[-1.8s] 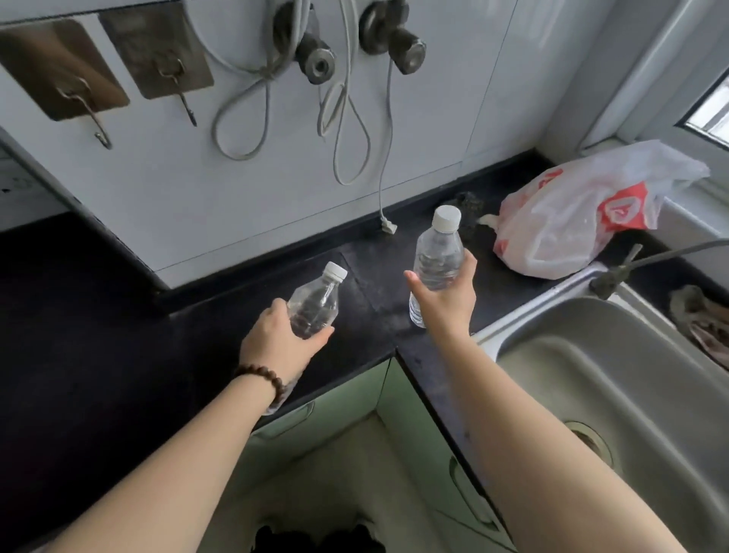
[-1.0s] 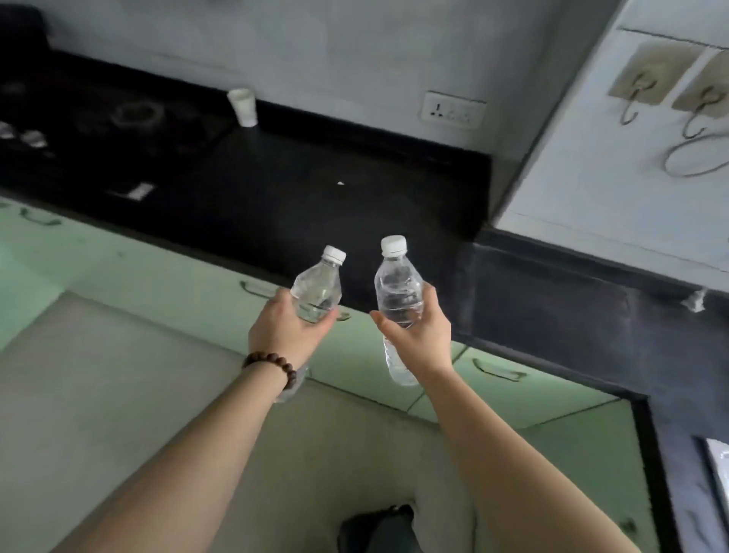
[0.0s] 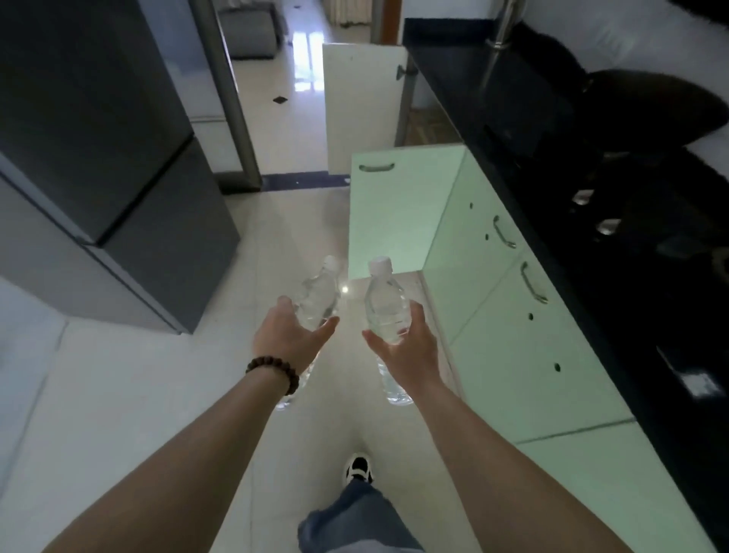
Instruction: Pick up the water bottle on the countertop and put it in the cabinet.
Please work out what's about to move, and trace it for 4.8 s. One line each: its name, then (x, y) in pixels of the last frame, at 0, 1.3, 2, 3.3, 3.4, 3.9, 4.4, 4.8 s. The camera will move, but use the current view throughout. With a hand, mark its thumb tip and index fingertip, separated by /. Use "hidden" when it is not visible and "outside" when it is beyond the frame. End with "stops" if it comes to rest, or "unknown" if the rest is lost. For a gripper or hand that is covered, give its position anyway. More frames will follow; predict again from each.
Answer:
clear water bottle with white cap: (309, 324) (313, 60) (381, 79) (437, 137) (434, 133) (443, 134) (433, 116) (433, 116)
clear water bottle with white cap: (391, 332) (349, 87) (393, 92) (449, 155) (446, 151) (452, 146) (440, 133) (440, 133)
left hand: (337, 315)/(300, 311) (328, 81)/(315, 78) (390, 103)/(384, 101) (443, 155)/(460, 149) (432, 160)/(459, 144) (439, 164)/(463, 142) (429, 142)/(445, 132) (406, 103)/(423, 101)
right hand: (362, 332)/(397, 305) (339, 89)/(361, 89) (391, 91)/(402, 101) (452, 154)/(455, 157) (442, 149)/(457, 150) (437, 157)/(466, 140) (430, 138)/(449, 139) (411, 101)/(430, 109)

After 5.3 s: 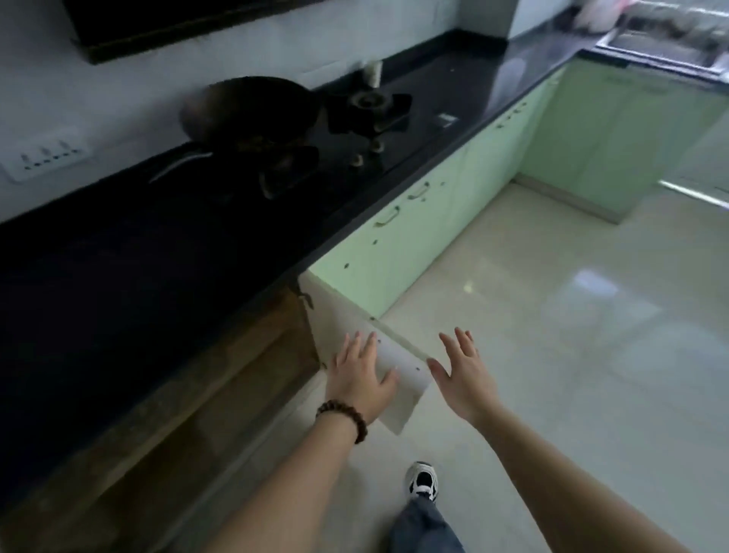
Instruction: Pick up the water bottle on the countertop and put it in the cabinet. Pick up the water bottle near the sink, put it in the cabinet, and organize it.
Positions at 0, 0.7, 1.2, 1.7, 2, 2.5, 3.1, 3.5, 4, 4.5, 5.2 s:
left hand: (394, 361)/(371, 326) (649, 262)/(623, 233) (678, 173)/(658, 154) (709, 103)/(696, 89) (721, 92)/(709, 81) outside (727, 48)/(713, 42) outside/(722, 36) outside outside outside
right hand: (429, 355)/(442, 329) (693, 273)/(712, 264) (712, 184)/(726, 179) outside outside outside outside outside outside outside outside

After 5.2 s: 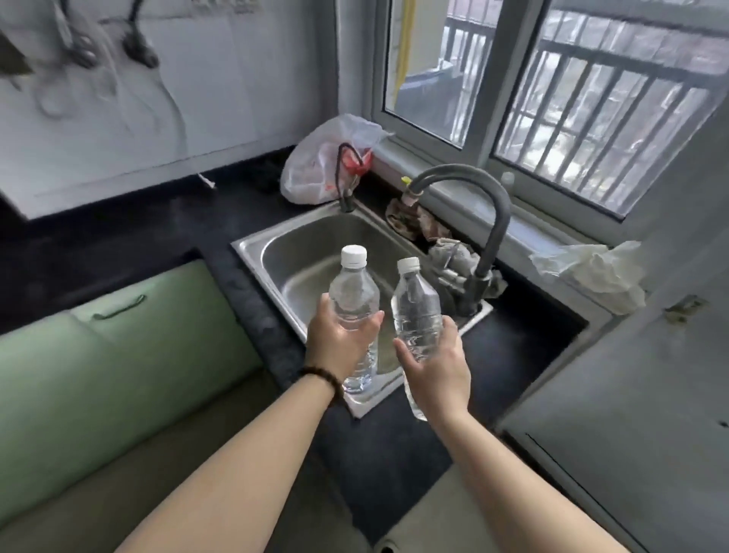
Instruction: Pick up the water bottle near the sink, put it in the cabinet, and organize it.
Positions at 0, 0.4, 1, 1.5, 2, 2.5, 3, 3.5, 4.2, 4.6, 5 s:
clear water bottle with white cap: (355, 320) outside outside hidden hidden hidden hidden hidden hidden hidden hidden
clear water bottle with white cap: (418, 334) (103, 468) outside outside hidden hidden hidden hidden hidden hidden hidden
left hand: (381, 314)/(355, 297) outside outside unknown
right hand: (397, 337)/(439, 315) (54, 500)/(121, 429) outside unknown

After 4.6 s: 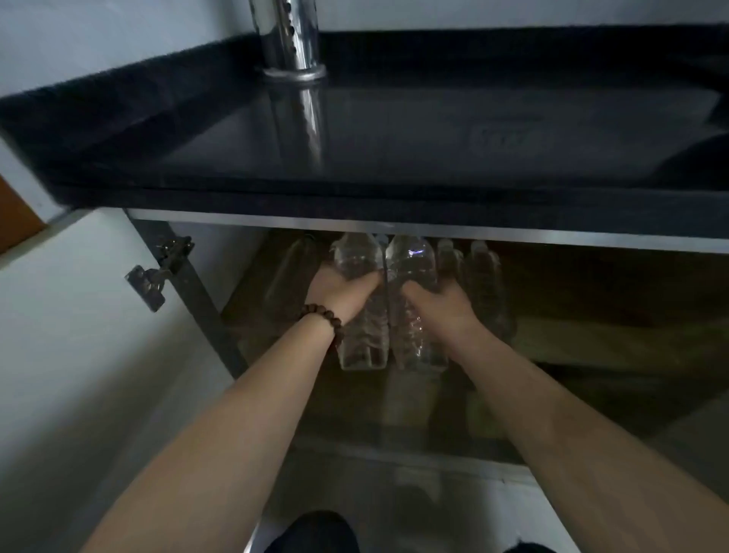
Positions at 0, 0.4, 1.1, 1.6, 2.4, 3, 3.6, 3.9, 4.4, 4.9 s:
clear water bottle with white cap: (452, 276) (452, 276) (452, 276) (452, 276) (452, 276) (452, 276) (452, 276) (452, 276) (421, 281) (397, 275)
clear water bottle with white cap: (490, 291) (490, 291) (490, 291) (482, 292) (414, 275) (388, 269) (368, 272) (362, 273) (347, 271) (347, 271)
clear water bottle with white cap: (361, 301) (352, 268) (349, 267) (348, 268) (348, 268) (317, 258) (307, 259) (305, 260) (301, 262) (283, 261)
clear water bottle with white cap: (415, 301) (392, 279) (335, 269) (335, 269) (335, 269) (335, 269) (335, 269) (335, 269) (335, 269) (310, 265)
clear water bottle with white cap: (328, 292) (328, 292) (328, 292) (328, 292) (314, 285) (311, 303) (319, 306) (319, 306) (317, 308) (298, 306)
left hand: (385, 269)/(366, 273) (372, 249)/(345, 237) (340, 270)/(333, 251) (295, 295)/(294, 279) (327, 314)/(302, 266) (329, 303)/(297, 273) (324, 285)/(293, 250) (322, 290)/(290, 251) (326, 299)/(292, 247) (307, 293)/(274, 247)
right hand: (400, 286)/(407, 282) (372, 259)/(384, 252) (428, 273)/(433, 249) (480, 295)/(482, 290) (400, 309)/(426, 252) (389, 293)/(402, 251) (371, 290)/(379, 247) (368, 293)/(377, 245) (406, 321)/(415, 269) (374, 318)/(389, 270)

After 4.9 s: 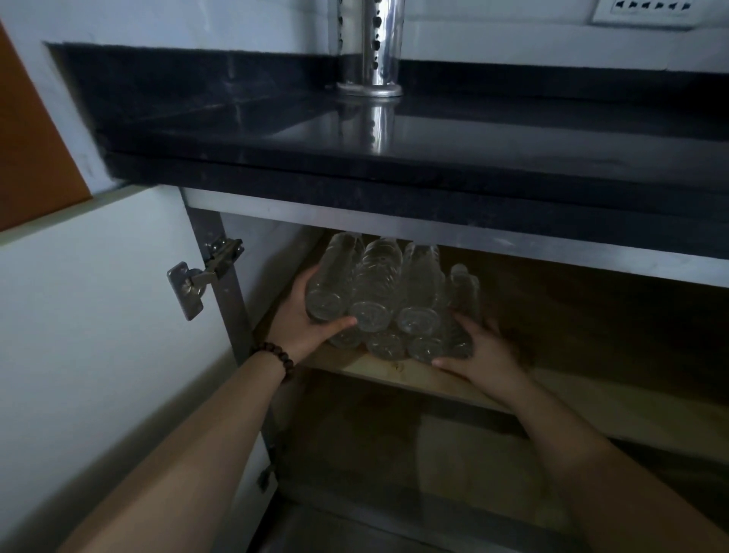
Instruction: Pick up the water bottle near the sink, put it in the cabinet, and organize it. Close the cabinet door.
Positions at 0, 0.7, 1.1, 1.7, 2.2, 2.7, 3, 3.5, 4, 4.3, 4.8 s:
clear water bottle with white cap: (461, 312) (417, 302) (428, 309) (435, 308) hidden hidden hidden hidden hidden hidden hidden
clear water bottle with white cap: (420, 292) (371, 285) (378, 287) (391, 283) hidden hidden hidden hidden hidden hidden hidden
clear water bottle with white cap: (334, 280) (300, 267) (303, 267) (297, 274) hidden hidden hidden hidden hidden hidden hidden
clear water bottle with white cap: (376, 286) (336, 275) (340, 274) (342, 273) hidden hidden hidden hidden hidden hidden hidden
light green cabinet door: (114, 359) (114, 359) (114, 359) (114, 359) (114, 359) (114, 359) (114, 359) outside (248, 465) (316, 403) (344, 399)
left hand: (361, 320)/(324, 264) (369, 325)/(353, 265) (378, 323)/(357, 263) (403, 327)/(403, 273) (434, 364)/(409, 301) unknown
right hand: (429, 359)/(448, 305) (391, 343)/(407, 301) (399, 343)/(421, 288) (394, 341)/(424, 280) (466, 341)/(483, 299) unknown

